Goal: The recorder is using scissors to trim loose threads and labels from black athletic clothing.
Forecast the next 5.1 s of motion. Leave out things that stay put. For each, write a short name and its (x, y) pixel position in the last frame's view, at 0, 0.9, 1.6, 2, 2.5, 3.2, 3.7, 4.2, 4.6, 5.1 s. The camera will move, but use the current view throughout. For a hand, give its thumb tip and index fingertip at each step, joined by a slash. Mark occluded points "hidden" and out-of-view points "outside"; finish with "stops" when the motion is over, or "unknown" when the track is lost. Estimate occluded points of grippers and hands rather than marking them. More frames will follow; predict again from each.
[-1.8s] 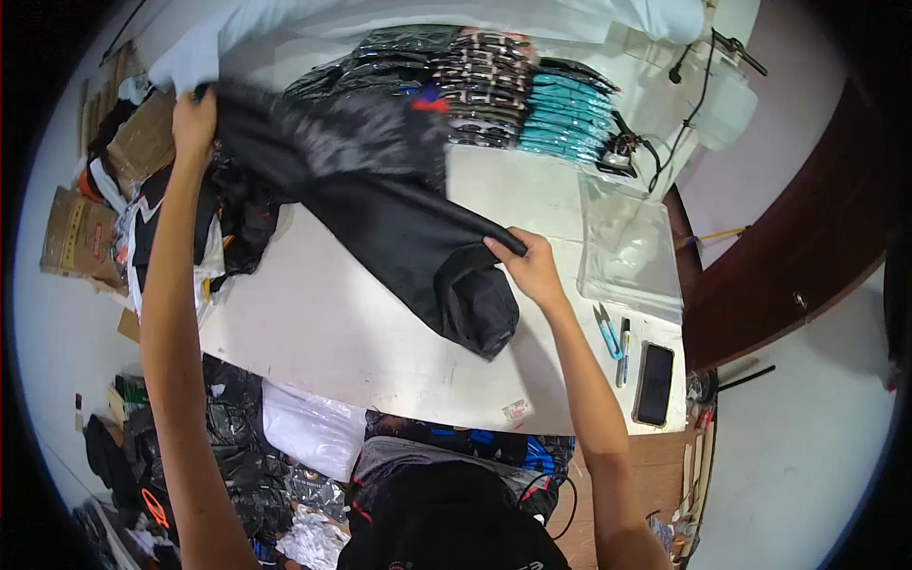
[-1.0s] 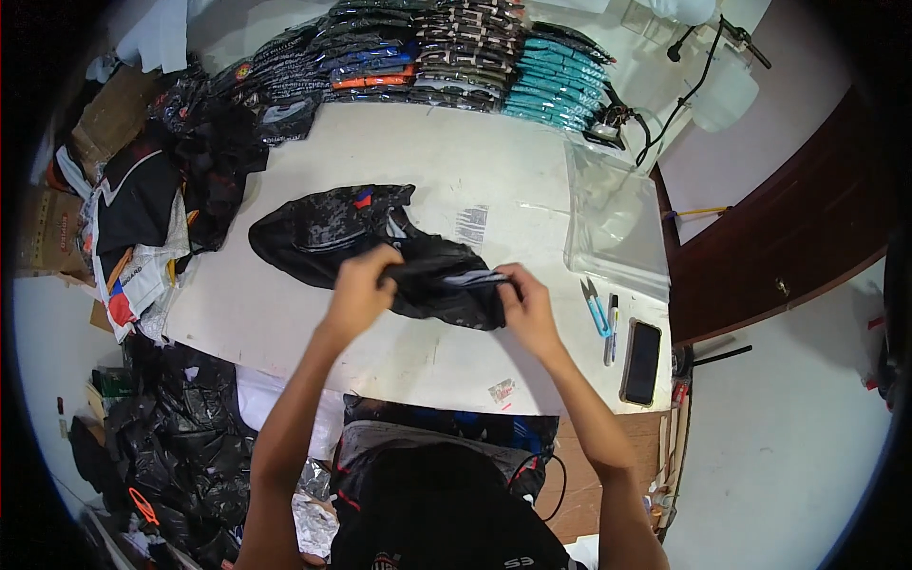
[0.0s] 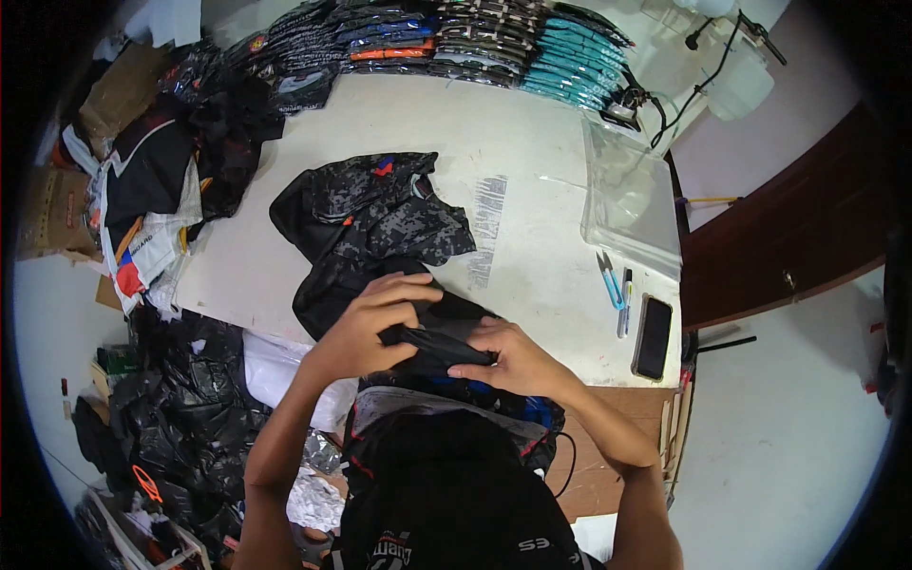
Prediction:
black jersey with camouflage sleeves: (382, 259) (485, 199) (512, 212) (464, 235) (408, 148) (436, 22) (421, 69) (420, 47) (404, 91) (389, 211)
left hand: (412, 342)/(404, 331) (304, 244)/(311, 248) (438, 223)/(427, 220) (396, 234)/(380, 236) (251, 65)/(245, 81) unknown
right hand: (454, 374)/(469, 359) (707, 51)/(689, 23) (702, 97)/(682, 72) (654, 111)/(640, 101) (651, 99)/(649, 92) outside unknown

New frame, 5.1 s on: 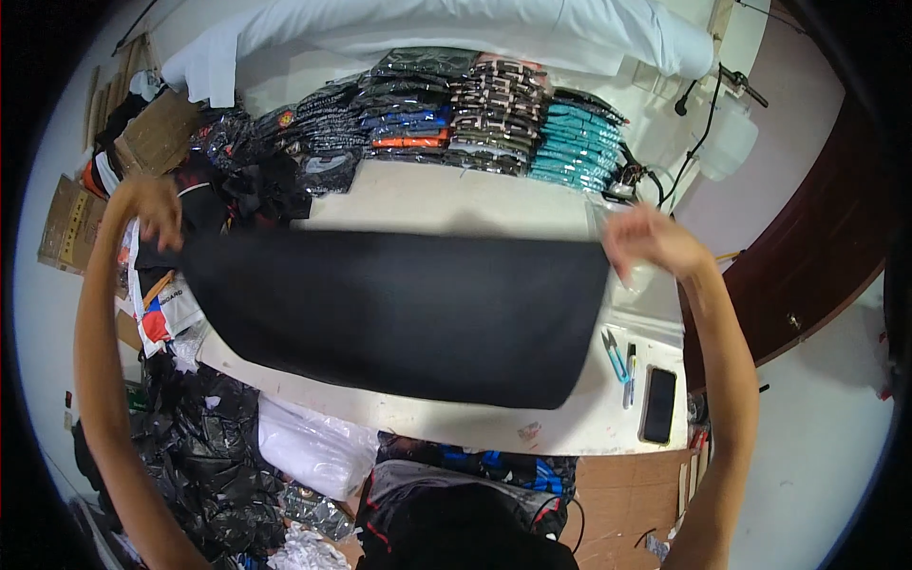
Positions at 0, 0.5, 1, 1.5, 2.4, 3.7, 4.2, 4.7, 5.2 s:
black jersey with camouflage sleeves: (406, 313) (401, 295) (424, 291) (406, 323) (412, 329) (423, 339) (421, 343) stops
blue-handled thread snips: (616, 356) (616, 356) (616, 356) (616, 356) (616, 356) (616, 356) (604, 352) (581, 381) (563, 394)
left hand: (167, 249)/(164, 241) (429, 325)/(405, 287) (363, 294)/(356, 262) (312, 352)/(307, 323) (384, 307)/(372, 288) (466, 368)/(473, 372) (455, 374)/(458, 364) (454, 378)/(460, 375) (461, 384)/(477, 387)
right hand: (607, 242)/(602, 245) (551, 266)/(550, 269) (544, 381)/(543, 383) (538, 345)/(520, 327) (567, 378)/(564, 364) (524, 410)/(520, 378) (592, 368)/(599, 351) (577, 396)/(587, 374) (558, 398)/(558, 394)

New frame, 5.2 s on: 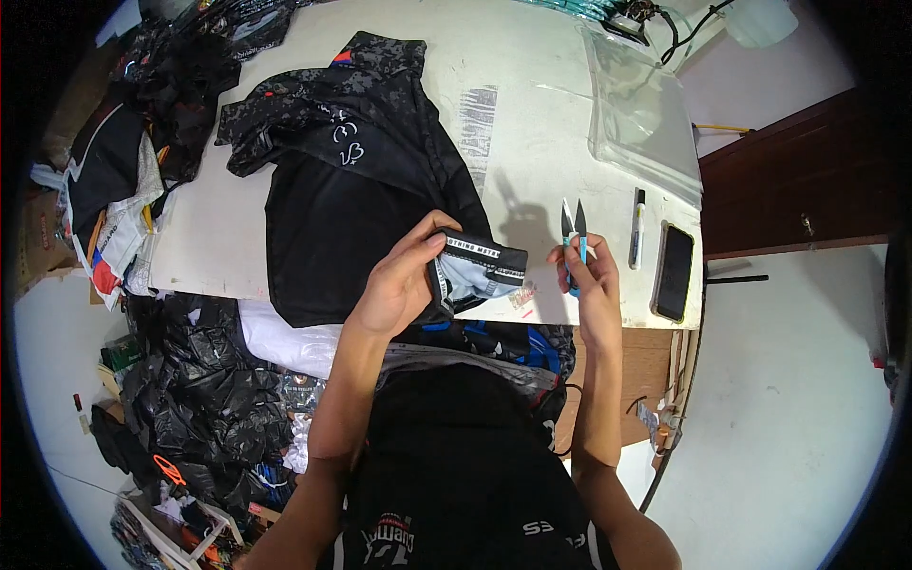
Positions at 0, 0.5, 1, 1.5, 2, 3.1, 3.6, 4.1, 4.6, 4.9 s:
black jersey with camouflage sleeves: (363, 182) (366, 177) (381, 186) (395, 186) (374, 185) (374, 175) (390, 178) (385, 194) stops
blue-handled thread snips: (574, 245) (503, 273) (544, 271) (536, 244) (570, 188) (517, 217) (628, 236) (589, 254) (622, 268) (605, 259)
white marker pen with black cap: (637, 228) (637, 228) (637, 228) (553, 187) (549, 179) (630, 203) stops
left hand: (434, 231)/(457, 234) (367, 194)/(404, 193) (302, 195)/(331, 193) (275, 147)/(319, 141) (287, 144)/(349, 140) (294, 125)/(333, 124) (293, 216)/(301, 214) (432, 273)/(423, 258) (423, 249)/(429, 260) (413, 234)/(440, 229)
right hand: (566, 250)/(566, 243) (474, 308)/(480, 287) (511, 303)/(514, 289) (501, 265)/(511, 257) (545, 183)/(535, 187) (478, 218)/(494, 216) (578, 236)/(593, 234) (553, 264)/(560, 257) (577, 271)/(586, 265) (574, 263)/(577, 241)

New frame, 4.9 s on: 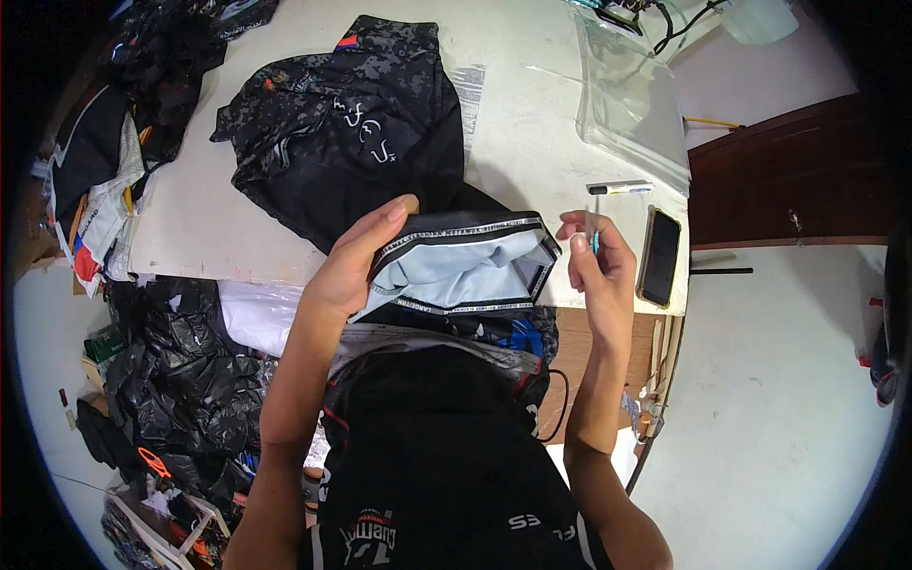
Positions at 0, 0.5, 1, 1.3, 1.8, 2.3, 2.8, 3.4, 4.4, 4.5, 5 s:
blue-handled thread snips: (593, 238) (525, 279) (531, 273) (526, 265) (543, 264) (550, 264) (549, 264) (558, 260) (566, 216) (584, 211) (594, 261)
left hand: (395, 208)/(424, 204) (382, 205)/(418, 198) (396, 200)/(419, 214) (405, 198)/(429, 213) (396, 209)/(432, 212) (427, 198)/(439, 228) (440, 196)/(442, 238) (446, 191)/(457, 216) (476, 197)/(483, 219) (448, 234)/(444, 247) (393, 178)/(425, 176)
right hand: (561, 241)/(564, 220) (519, 289)/(518, 233) (525, 283)/(517, 238) (517, 289)/(514, 241) (519, 289)/(511, 250) (519, 286)/(521, 248) (529, 283)/(522, 255) (536, 278)/(527, 245) (537, 257)/(544, 188) (558, 258)/(557, 190) (562, 275)/(577, 209)

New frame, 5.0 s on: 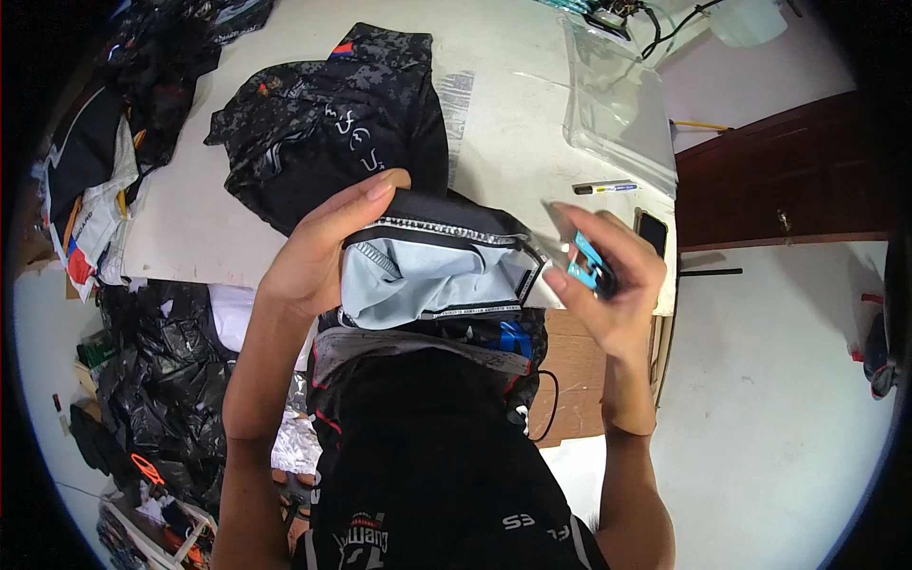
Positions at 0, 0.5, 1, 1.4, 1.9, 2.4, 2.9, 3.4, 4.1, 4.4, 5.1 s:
blue-handled thread snips: (577, 259) (553, 294) (549, 293) (562, 274) (565, 270) (566, 274) (568, 268) (564, 264) (579, 263) (560, 221) (577, 269)
left hand: (381, 182)/(412, 180) (401, 190)/(416, 216) (412, 196)/(437, 208) (418, 201)/(465, 203) (436, 192)/(479, 197) (444, 201)/(467, 225) (451, 194)/(480, 209) (456, 191)/(469, 219) (452, 192)/(487, 199) (479, 217)/(450, 242) (371, 188)/(394, 197)
right hand: (546, 274)/(559, 209) (556, 306)/(565, 247) (536, 302)/(552, 248) (529, 300)/(541, 249) (531, 293)/(537, 250) (541, 291)/(532, 258) (534, 288)/(540, 250) (532, 287)/(534, 249) (540, 280)/(569, 217) (517, 243)/(526, 238) (539, 280)/(555, 209)

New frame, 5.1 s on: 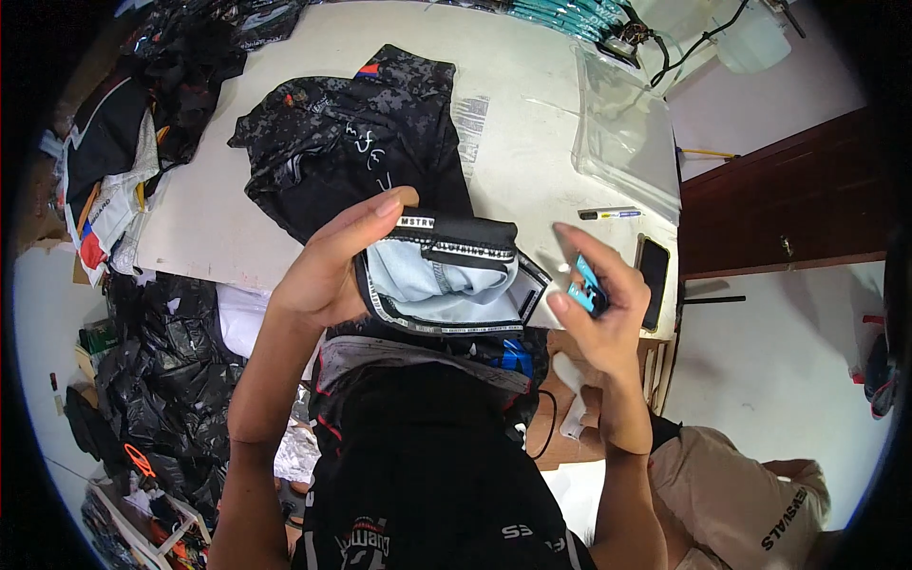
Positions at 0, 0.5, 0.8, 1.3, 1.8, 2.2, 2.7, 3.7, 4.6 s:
blue-handled thread snips: (580, 285) (546, 281) (544, 288) (547, 289) (570, 294) (568, 291) (547, 292) (545, 300) (567, 285)
left hand: (394, 198)/(415, 208) (354, 190)/(397, 185) (363, 195)/(405, 186) (372, 199)/(429, 195) (403, 199)/(462, 199) (433, 204)/(445, 228) (449, 208)/(477, 212) (449, 202)/(479, 203) (477, 202)/(498, 208)
right hand: (544, 294)/(562, 228) (541, 296)/(550, 238) (536, 303)/(547, 247) (529, 307)/(545, 247) (539, 309)/(548, 270) (545, 306)/(548, 269) (539, 306)/(550, 262) (539, 317)/(547, 255) (539, 303)/(551, 261)

